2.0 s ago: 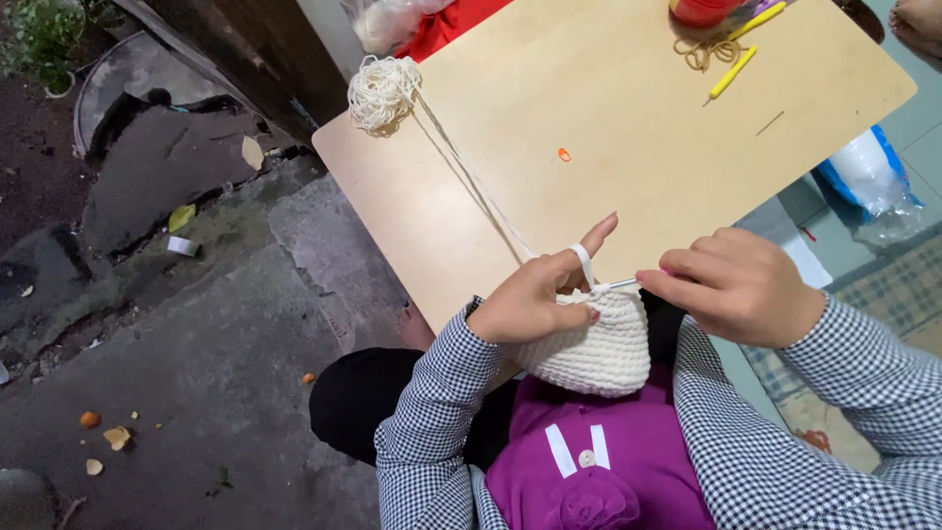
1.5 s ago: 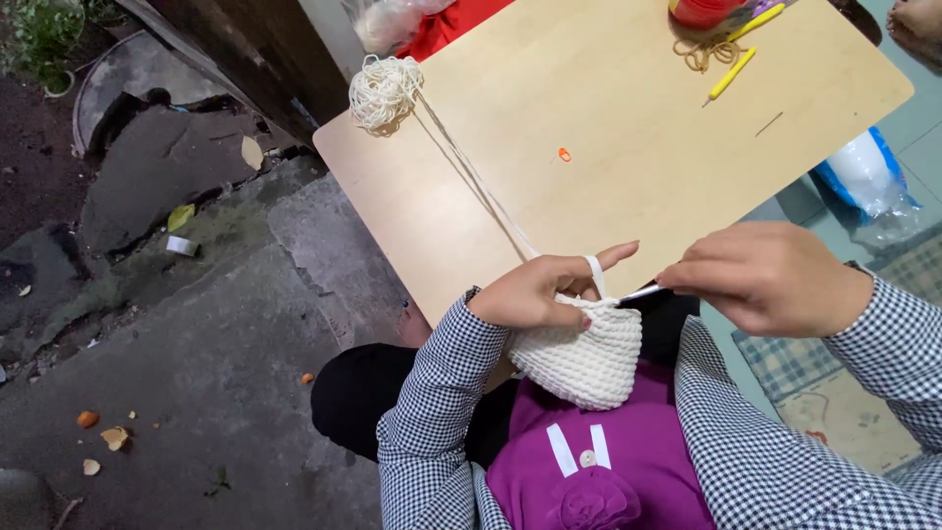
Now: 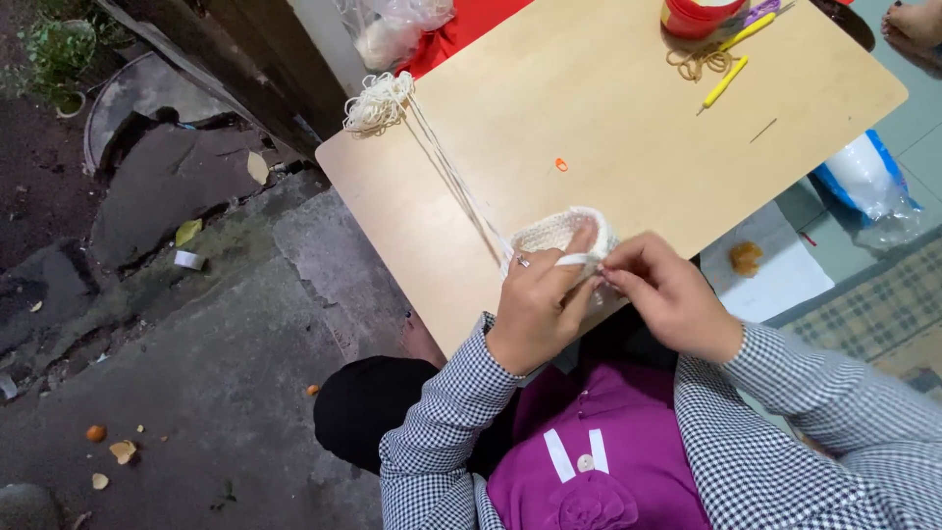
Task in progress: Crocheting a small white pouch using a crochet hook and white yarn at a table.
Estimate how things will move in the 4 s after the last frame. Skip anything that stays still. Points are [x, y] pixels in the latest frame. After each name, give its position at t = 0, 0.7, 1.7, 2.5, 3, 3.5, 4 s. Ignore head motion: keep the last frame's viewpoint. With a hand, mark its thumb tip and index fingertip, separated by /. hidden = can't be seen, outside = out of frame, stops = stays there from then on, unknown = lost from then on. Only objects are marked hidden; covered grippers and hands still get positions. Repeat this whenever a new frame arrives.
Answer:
white crocheted pouch: [567, 250] [585, 283] [594, 329] [594, 339] [593, 345] stops
pink-handled crochet hook: [603, 274] [626, 287] [632, 276] [632, 288] [640, 285] [656, 298] [637, 297]
left hand: [596, 275]/[600, 255] [588, 295]/[584, 287] [586, 305]/[565, 295] [574, 318]/[631, 266] [576, 321]/[632, 253] [578, 325]/[573, 309] [574, 326]/[560, 306]
right hand: [613, 271]/[602, 262] [654, 292]/[632, 282] [649, 291]/[638, 274] [662, 291]/[637, 283] [665, 283]/[644, 288] [671, 301]/[658, 294] [643, 300]/[630, 295]

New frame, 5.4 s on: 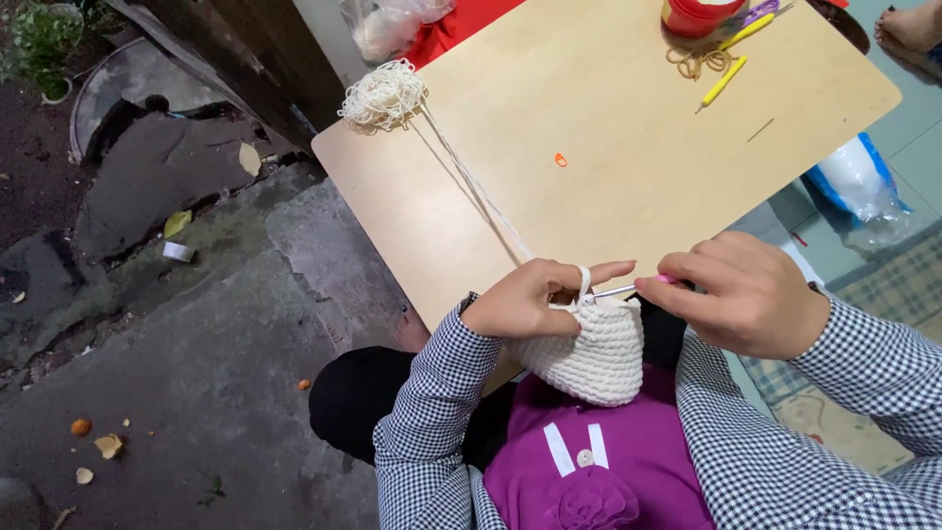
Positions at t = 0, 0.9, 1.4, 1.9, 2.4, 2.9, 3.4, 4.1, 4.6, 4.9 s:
white crocheted pouch: [590, 353] [590, 355] [591, 347] [594, 273] [586, 295] [579, 250] [584, 267] [597, 275] [595, 320] [587, 337]
pink-handled crochet hook: [645, 284] [642, 286] [656, 292] [619, 270] [632, 271] [595, 260] [629, 271] [612, 275] [639, 276] [651, 283]
left hand: [572, 329]/[571, 313] [570, 332]/[592, 324] [586, 322]/[567, 308] [585, 287]/[595, 241] [573, 282]/[589, 266] [584, 267]/[574, 258] [577, 278]/[579, 263] [607, 289]/[603, 271] [581, 308]/[568, 293] [561, 314]/[587, 303]
right hand: [677, 289]/[644, 282] [667, 286]/[638, 281] [668, 294]/[647, 291] [639, 277]/[605, 264] [647, 276]/[599, 265] [602, 263]/[605, 246] [660, 274]/[639, 273] [637, 283]/[613, 267] [669, 278]/[641, 273] [686, 293]/[652, 282]

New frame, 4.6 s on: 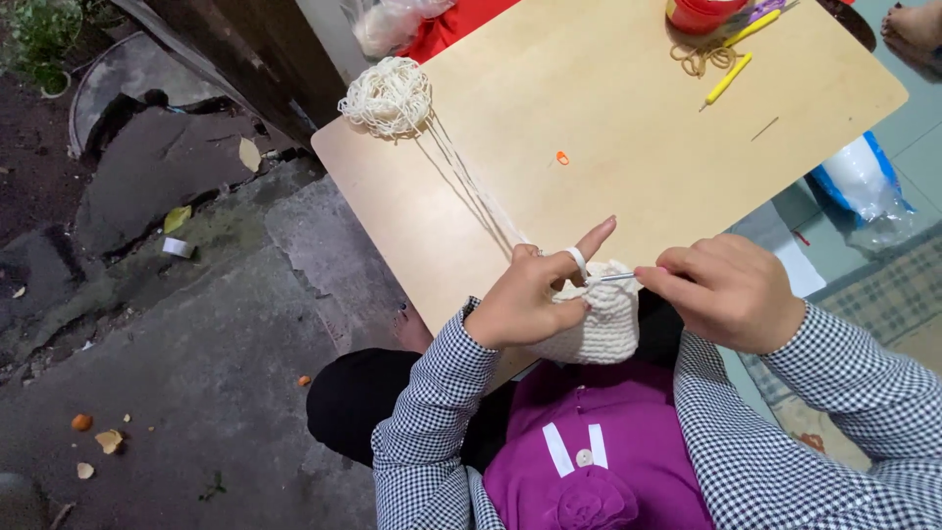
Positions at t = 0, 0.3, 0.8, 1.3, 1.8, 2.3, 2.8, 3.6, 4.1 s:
white crocheted pouch: [595, 318] [586, 335] [606, 310] [572, 268] [564, 248] [584, 291] [595, 273] [589, 325] [576, 338]
pink-handled crochet hook: [639, 274] [651, 281] [620, 282] [630, 274] [603, 266] [637, 267] [620, 276] [639, 274] [644, 287]
ball of white yarn: [387, 97] [387, 97] [387, 97] [387, 97] [389, 102] [391, 103] [396, 121] [406, 133] [406, 133]
left hand: [580, 306]/[567, 291] [560, 312]/[586, 301] [602, 308]/[602, 296] [575, 284]/[595, 257] [611, 273]/[598, 254] [588, 285]/[578, 271] [625, 293]/[600, 216] [577, 307]/[558, 289] [562, 314]/[611, 290]
right hand: [669, 276]/[641, 271] [686, 291]/[652, 281] [635, 288]/[605, 273] [666, 268]/[605, 270] [614, 269]/[608, 254] [658, 273]/[632, 274] [630, 278]/[607, 252] [671, 271]/[642, 271] [693, 283]/[651, 281]

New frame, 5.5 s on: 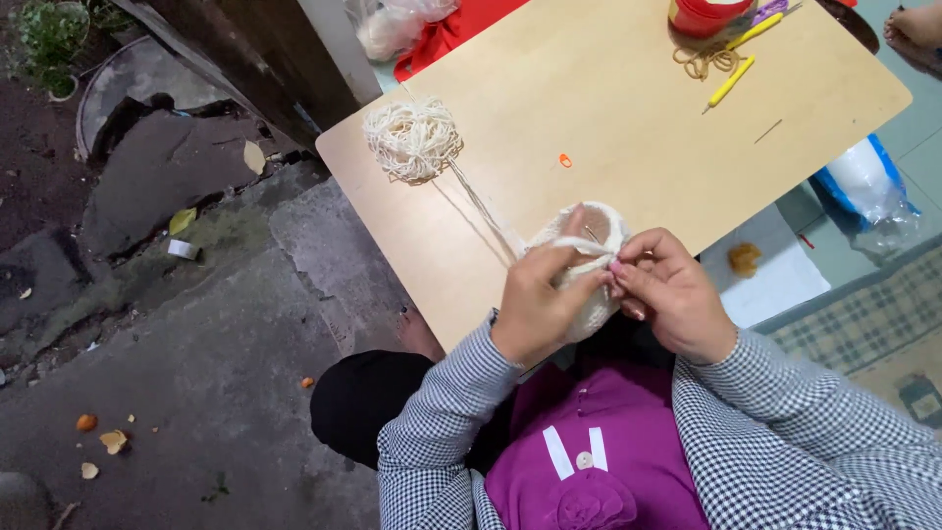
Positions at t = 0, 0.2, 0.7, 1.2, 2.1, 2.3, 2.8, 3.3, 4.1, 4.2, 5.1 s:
white crocheted pouch: [580, 265] [583, 292] [588, 251] [601, 279] [586, 322] [584, 331] [594, 324] [579, 273] [581, 296] [581, 299] [595, 324]
pink-handled crochet hook: [614, 266] [622, 261] [625, 281] [624, 284] [638, 271] [647, 277] [617, 282] [638, 275] [617, 263] [638, 269] [639, 273]
ball of white yarn: [412, 140] [412, 140] [420, 145] [433, 169] [438, 180] [438, 180] [438, 180] [438, 180] [438, 180] [438, 180] [465, 211]
left hand: [611, 274]/[603, 252] [589, 279]/[580, 265] [610, 287]/[608, 286] [594, 284]/[609, 262] [586, 303]/[567, 290] [575, 308]/[571, 298] [600, 307]/[608, 294] [588, 290]/[584, 279] [587, 284]/[573, 274] [586, 289]/[574, 277] [587, 307]/[590, 293]
right hand: [620, 269]/[623, 255] [631, 269]/[617, 258] [631, 283]/[605, 267] [629, 288]/[614, 257] [663, 276]/[642, 268] [679, 284]/[648, 274] [630, 287]/[602, 274] [667, 276]/[623, 276] [627, 273]/[612, 261] [654, 282]/[630, 274] [653, 282]/[639, 267]

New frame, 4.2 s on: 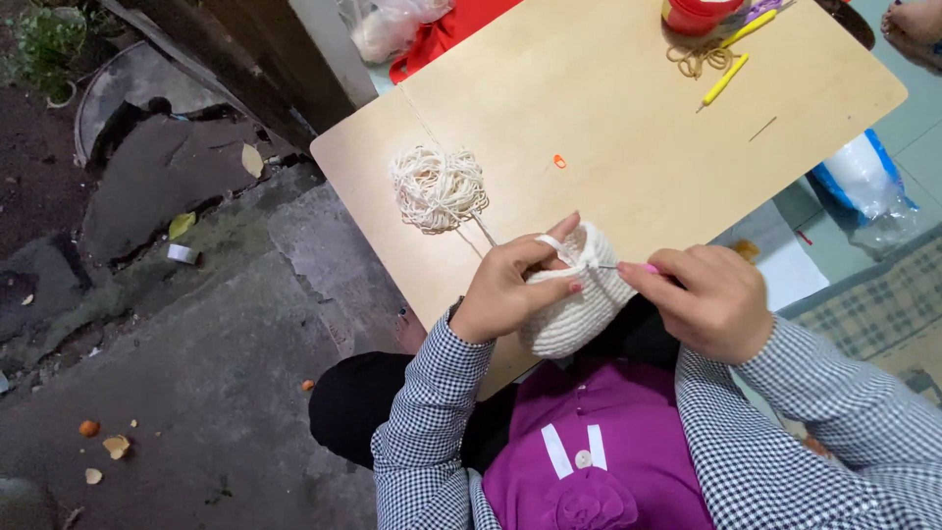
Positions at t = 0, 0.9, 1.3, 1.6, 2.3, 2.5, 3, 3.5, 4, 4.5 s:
white crocheted pouch: [578, 299] [593, 324] [579, 342] [582, 341] [579, 281] [585, 280] [589, 278] [587, 299] [604, 282] [604, 308]
pink-handled crochet hook: [636, 268] [636, 272] [644, 281] [644, 299] [631, 282] [637, 280] [618, 268] [640, 286] [613, 277] [635, 280]
ball of white yarn: [439, 188] [461, 213] [462, 214] [462, 214] [454, 213] [452, 214] [467, 223] [466, 222] [487, 254] [484, 255]
left hand: [584, 289]/[572, 277] [585, 307]/[588, 293] [564, 316]/[565, 299] [575, 321]/[576, 313] [578, 289]/[596, 255] [578, 284]/[600, 247] [602, 279]/[595, 256] [583, 290]/[582, 281] [602, 287]/[611, 268] [598, 305]/[606, 283]
right hand: [652, 281]/[628, 273] [651, 281]/[637, 266] [671, 287]/[642, 277] [654, 306]/[628, 287] [654, 282]/[604, 276] [652, 285]/[605, 271] [625, 271]/[629, 260] [675, 287]/[650, 284] [626, 287]/[606, 272] [642, 281]/[632, 270]

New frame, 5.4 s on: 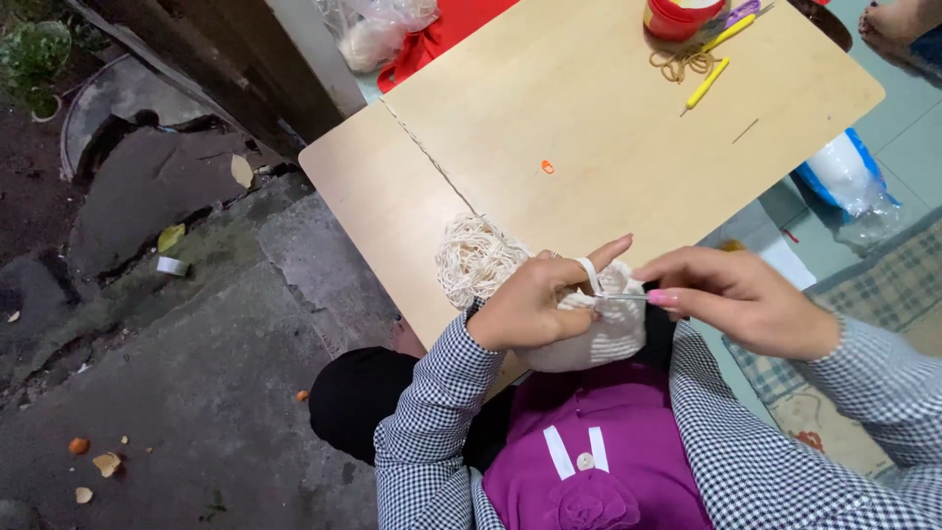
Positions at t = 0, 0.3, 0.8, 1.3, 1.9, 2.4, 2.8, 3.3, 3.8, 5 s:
white crocheted pouch: [595, 324] [591, 297] [568, 264] [584, 288] [579, 256] [592, 317] [585, 332] [595, 304] [574, 264] [569, 259]
pink-handled crochet hook: [648, 296] [619, 279] [635, 280] [619, 272] [630, 280] [638, 275] [649, 286] [620, 282] [642, 278] [645, 277]
ball of white yarn: [480, 261] [480, 261] [480, 261] [480, 261] [495, 275] stops
left hand: [592, 312]/[626, 287] [590, 303]/[601, 275] [580, 288]/[600, 267] [590, 296]/[575, 282] [626, 294]/[623, 273] [587, 305]/[568, 303] [565, 319]/[556, 305] [590, 303]/[608, 267] [583, 285]/[600, 245] [568, 285]/[576, 280]
right hand: [659, 302]/[630, 279] [663, 285]/[619, 279] [671, 280]/[605, 270] [627, 282]/[618, 272] [639, 284]/[617, 255] [663, 278]/[643, 269] [674, 292]/[659, 286] [643, 296]/[610, 279] [659, 279]/[611, 270] [676, 281]/[645, 278]

